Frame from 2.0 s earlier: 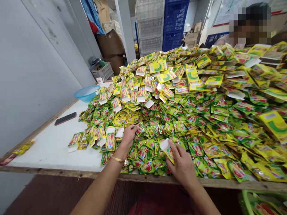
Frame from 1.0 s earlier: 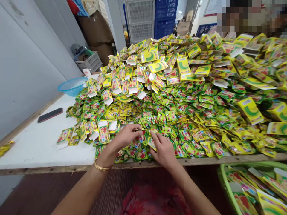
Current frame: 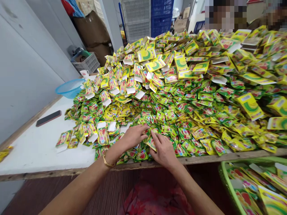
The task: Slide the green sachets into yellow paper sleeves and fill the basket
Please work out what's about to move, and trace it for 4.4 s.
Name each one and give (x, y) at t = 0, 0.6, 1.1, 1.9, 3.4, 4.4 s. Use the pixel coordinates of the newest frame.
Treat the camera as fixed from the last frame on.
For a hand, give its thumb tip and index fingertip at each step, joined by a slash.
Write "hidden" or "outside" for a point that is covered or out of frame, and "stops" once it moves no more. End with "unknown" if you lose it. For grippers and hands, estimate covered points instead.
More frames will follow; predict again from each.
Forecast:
left hand: (146, 135)/(149, 129) (148, 133)/(149, 134) (149, 137)/(149, 139) (149, 137)/(152, 138) (109, 124)/(110, 124) (123, 121)/(121, 125)

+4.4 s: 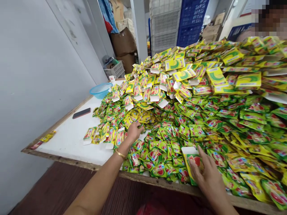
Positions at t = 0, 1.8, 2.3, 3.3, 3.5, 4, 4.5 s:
yellow paper sleeve: (193, 163) hidden (169, 155) (170, 156) (170, 158) (170, 159) (172, 157)
green sachet: hidden (148, 144) (141, 141) (165, 151) hidden hidden hidden
left hand: (142, 128)/(140, 131) (150, 147)/(146, 146) (144, 139)/(139, 140) (168, 148)/(171, 149) (169, 150)/(171, 151) (168, 155)/(175, 156) (169, 153)/(171, 150)

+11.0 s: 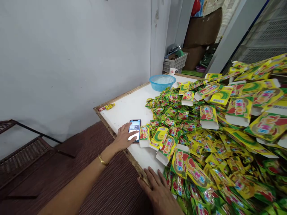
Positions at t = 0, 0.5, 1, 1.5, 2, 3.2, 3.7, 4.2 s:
yellow paper sleeve: (180, 162) (180, 162) (180, 162) (180, 162) (180, 162) (184, 155) outside outside
left hand: (135, 137)/(138, 133) (120, 130)/(120, 132) (124, 136)/(133, 132) (124, 129)/(130, 123) (122, 130)/(128, 124) (124, 138)/(129, 131) (199, 171)/(190, 148) outside
right hand: (147, 192)/(137, 179) (153, 192)/(138, 180) (155, 192)/(138, 180) (155, 192)/(138, 180) (155, 192)/(137, 180) (189, 175)/(177, 165) outside outside

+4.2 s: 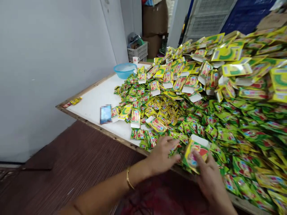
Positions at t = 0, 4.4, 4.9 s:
yellow paper sleeve: (196, 153) (178, 144) hidden
left hand: (174, 153)/(176, 138) (185, 160)/(189, 163) (150, 131)/(153, 121)

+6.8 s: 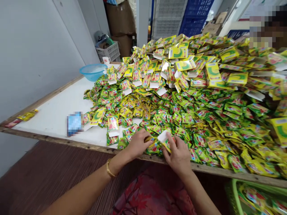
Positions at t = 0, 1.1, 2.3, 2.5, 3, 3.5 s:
yellow paper sleeve: (166, 141) (151, 141) (153, 139) (153, 139) (154, 141) (156, 139)
yellow-green sachet: (150, 140) (148, 133) (150, 134) hidden hidden hidden
left hand: (151, 139)/(149, 140) (152, 138)/(150, 140) (151, 137)/(152, 137) (151, 137)/(153, 136) (153, 137)/(156, 139) (155, 138)/(157, 135)
right hand: (164, 145)/(168, 132) (149, 147)/(153, 131) (150, 144)/(156, 129) (151, 143)/(155, 129) (151, 143)/(157, 129) (153, 142)/(160, 128)

